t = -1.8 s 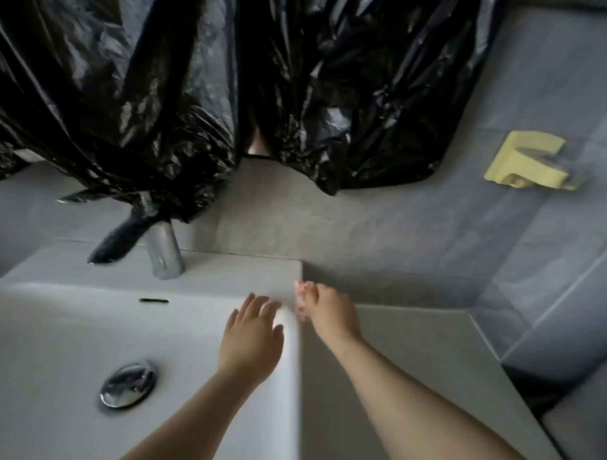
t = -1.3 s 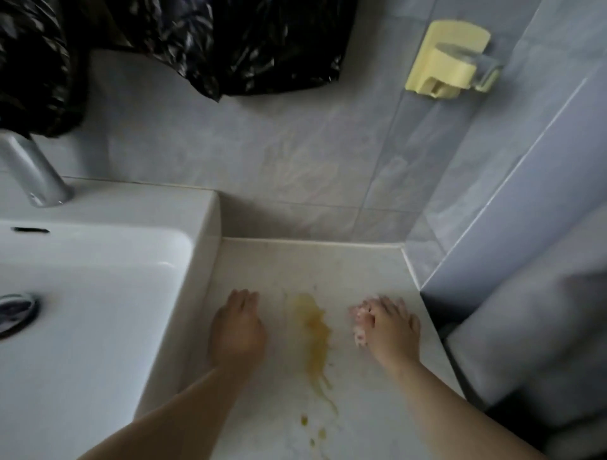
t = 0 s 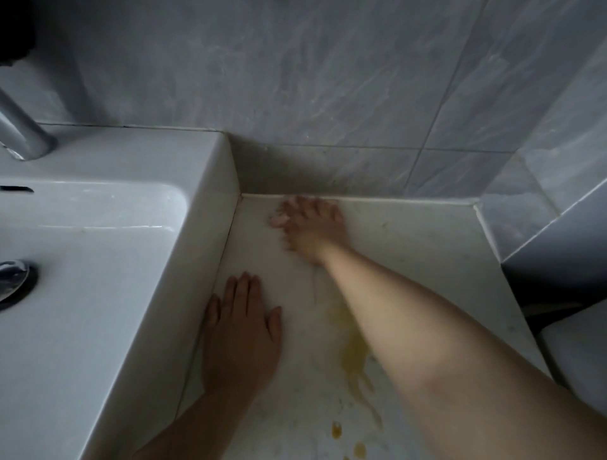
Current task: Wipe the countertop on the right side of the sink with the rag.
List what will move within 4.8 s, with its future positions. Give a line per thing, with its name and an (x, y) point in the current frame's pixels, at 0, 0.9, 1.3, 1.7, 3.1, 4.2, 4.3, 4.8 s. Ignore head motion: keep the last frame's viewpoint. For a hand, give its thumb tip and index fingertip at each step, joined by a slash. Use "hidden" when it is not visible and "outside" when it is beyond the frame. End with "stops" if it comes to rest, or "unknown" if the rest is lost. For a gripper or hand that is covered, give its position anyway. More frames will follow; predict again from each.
pink patterned rag: (292, 218) (400, 224) (418, 266) (438, 260) (445, 309) (397, 276) (403, 271) (303, 289)
left hand: (272, 307)/(250, 290) (272, 309)/(250, 292) (274, 309)/(251, 293) (274, 308)/(250, 294) (274, 321)/(253, 301) (273, 357)/(249, 321) (273, 355)/(250, 319) (241, 368)/(229, 338)
right hand: (287, 225)/(282, 201) (401, 227)/(404, 205) (422, 271)/(416, 244) (439, 268)/(435, 233) (441, 337)/(435, 305) (389, 283)/(382, 252) (392, 273)/(393, 246) (296, 300)/(288, 267)

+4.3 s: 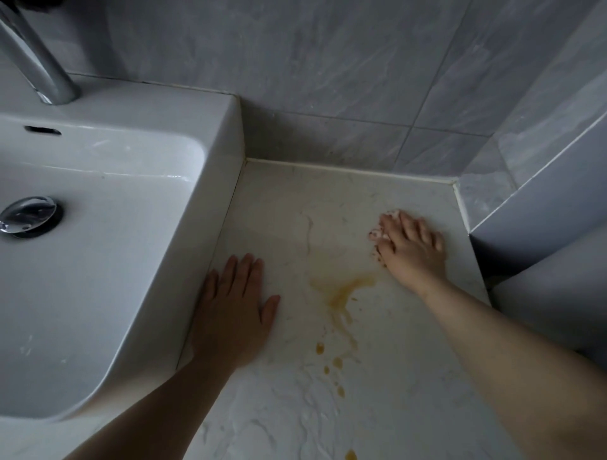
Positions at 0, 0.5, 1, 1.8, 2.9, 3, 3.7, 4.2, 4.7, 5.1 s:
pink patterned rag: (387, 234) (299, 242) (246, 222) (327, 261) (377, 301) (395, 283) (353, 309) (364, 323) (375, 357) (410, 304)
left hand: (271, 292)/(251, 265) (244, 299)/(233, 278) (242, 300)/(233, 279) (244, 302)/(233, 285) (242, 300)/(234, 282) (243, 300)/(234, 282) (250, 316)/(239, 293) (254, 325)/(244, 300) (266, 347)/(247, 316) (273, 341)/(247, 298)
right hand: (377, 235)/(380, 213) (292, 250)/(287, 224) (236, 234)/(236, 207) (297, 269)/(308, 242) (361, 316)/(362, 286) (386, 285)/(388, 260) (341, 323)/(343, 292) (351, 349)/(355, 315) (362, 380)/(361, 341) (400, 322)/(401, 294)

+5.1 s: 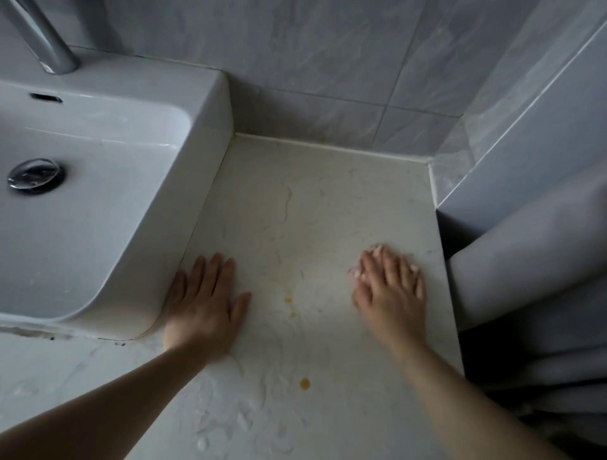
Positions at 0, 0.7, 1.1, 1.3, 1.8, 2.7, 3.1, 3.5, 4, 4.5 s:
pink patterned rag: (373, 267) (323, 252) (262, 241) (333, 240) (358, 249) (388, 263) (390, 253) (379, 261) (363, 312) (352, 323)
left hand: (246, 289)/(227, 255) (243, 290)/(223, 264) (241, 297)/(222, 270) (241, 296)/(221, 268) (243, 293)/(223, 252) (243, 297)/(223, 256) (244, 296)/(223, 255) (243, 296)/(225, 257) (208, 369)/(202, 331) (181, 388)/(189, 335)
right hand: (362, 282)/(367, 259) (322, 255)/(321, 233) (261, 258)/(255, 238) (325, 248)/(325, 225) (347, 259)/(345, 234) (377, 269)/(380, 244) (375, 274)/(377, 249) (362, 278)/(367, 255) (342, 321)/(360, 297) (319, 325)/(340, 298)

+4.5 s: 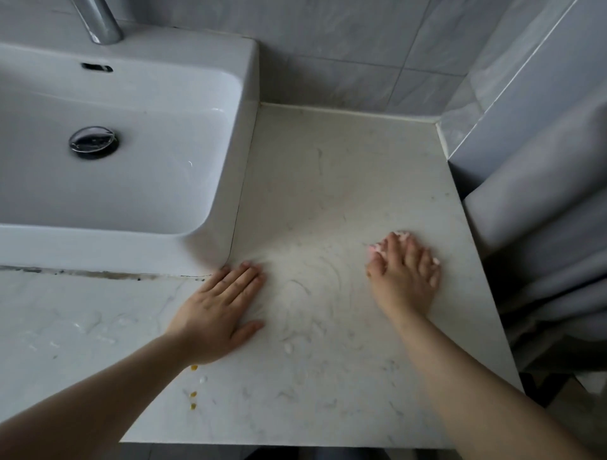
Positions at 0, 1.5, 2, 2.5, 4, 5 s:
pink patterned rag: (393, 252) (271, 254) (399, 266) (384, 270) (252, 292) (396, 342)
left hand: (263, 309)/(255, 272) (243, 305)/(237, 280) (264, 305)/(240, 285) (278, 306)/(262, 271) (231, 371)/(212, 281) (283, 364)/(256, 282)
right hand: (366, 255)/(377, 237) (257, 268)/(262, 249) (373, 279)/(382, 255) (369, 284)/(370, 260) (233, 308)/(247, 283) (361, 347)/(377, 313)

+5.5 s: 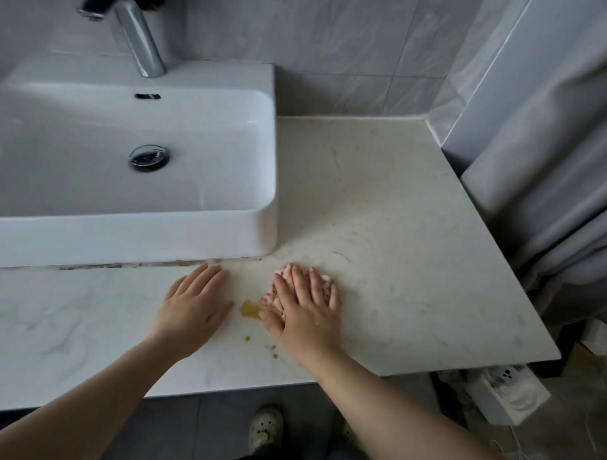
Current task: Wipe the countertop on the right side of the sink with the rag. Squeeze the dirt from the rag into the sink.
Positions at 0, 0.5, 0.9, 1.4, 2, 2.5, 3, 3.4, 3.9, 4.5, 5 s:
pink patterned rag: (289, 291) (269, 290) (240, 298) (256, 311) (262, 301) (244, 178) (225, 161) (225, 154) (252, 246) (286, 294) (344, 254)
left hand: (230, 299)/(222, 278) (215, 300)/(216, 279) (207, 291)/(216, 277) stops
right hand: (267, 311)/(280, 289) (254, 305)/(257, 280) (217, 319)/(220, 290) (241, 338)/(239, 308) (242, 323)/(256, 292) (224, 166)/(229, 186) (204, 157)/(211, 174) (223, 162)/(230, 162) (224, 254)/(233, 235) (297, 273)/(303, 262) (317, 264)/(330, 248)

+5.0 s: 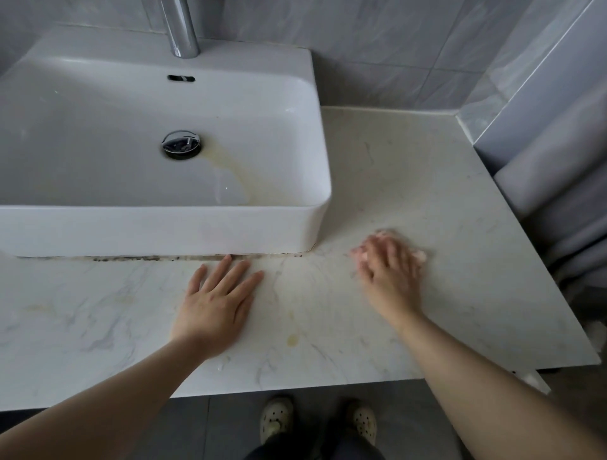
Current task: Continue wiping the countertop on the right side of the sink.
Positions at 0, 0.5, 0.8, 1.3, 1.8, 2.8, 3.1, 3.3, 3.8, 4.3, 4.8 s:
pink patterned rag: (385, 253) (333, 265) (325, 284) (362, 283) (415, 295) (509, 267) (357, 271) (469, 230) (383, 259) (349, 276) (267, 280)
left hand: (249, 286)/(253, 273) (243, 290)/(241, 271) (239, 289)/(229, 269) (234, 288)/(229, 270) (241, 299)/(252, 278) (328, 290)/(304, 266) (326, 290)/(304, 269) (326, 289)/(303, 268) (323, 291)/(304, 269) (234, 316)/(215, 267) (171, 335)/(172, 259)
right hand: (359, 263)/(367, 246) (322, 271)/(323, 268) (309, 307)/(309, 278) (335, 288)/(339, 262) (389, 295)/(395, 267) (490, 256)/(498, 243) (364, 285)/(352, 268) (450, 231)/(450, 216) (375, 279)/(366, 258) (331, 282)/(339, 258) (248, 290)/(262, 259)

